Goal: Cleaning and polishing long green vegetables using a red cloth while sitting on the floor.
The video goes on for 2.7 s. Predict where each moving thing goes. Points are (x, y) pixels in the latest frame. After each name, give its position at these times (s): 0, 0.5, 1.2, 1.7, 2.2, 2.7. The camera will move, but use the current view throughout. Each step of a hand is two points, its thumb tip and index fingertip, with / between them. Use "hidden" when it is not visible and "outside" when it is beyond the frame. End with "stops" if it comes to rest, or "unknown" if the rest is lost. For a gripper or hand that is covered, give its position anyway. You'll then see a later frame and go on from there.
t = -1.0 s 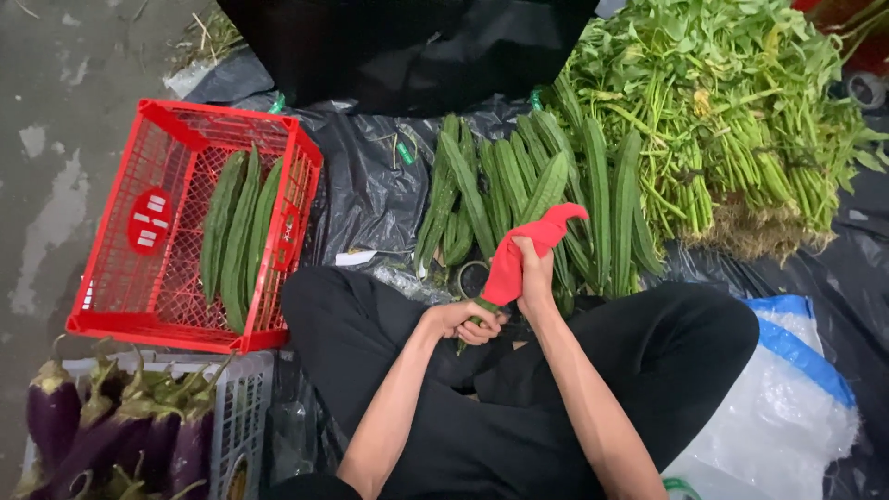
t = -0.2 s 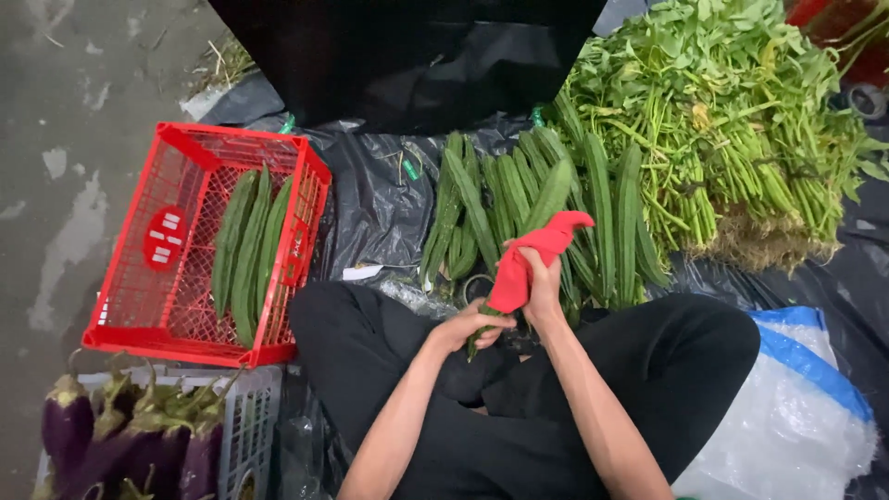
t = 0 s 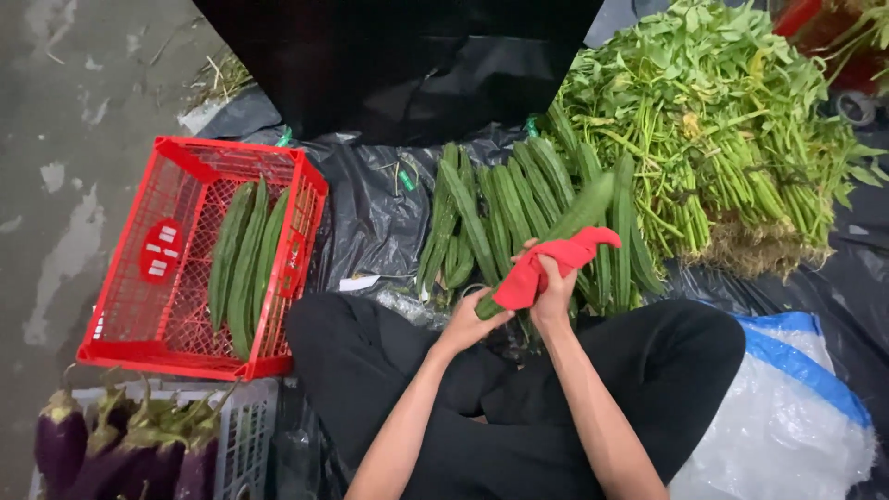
long green ridged gourd: (550, 246) (497, 247) (507, 254) (519, 284) (535, 275) (541, 274)
red cloth: (551, 264) (506, 274) (529, 256) (522, 294) (537, 286) (543, 287)
left hand: (511, 316)/(501, 308) (495, 307)/(485, 306) (497, 315)/(481, 325) (500, 341)/(483, 346) (509, 339)/(503, 326) (511, 337)/(504, 324)
right hand: (537, 252)/(547, 245) (475, 285)/(490, 264) (541, 258)/(537, 235) (504, 317)/(499, 257) (515, 294)/(545, 249) (523, 286)/(552, 254)

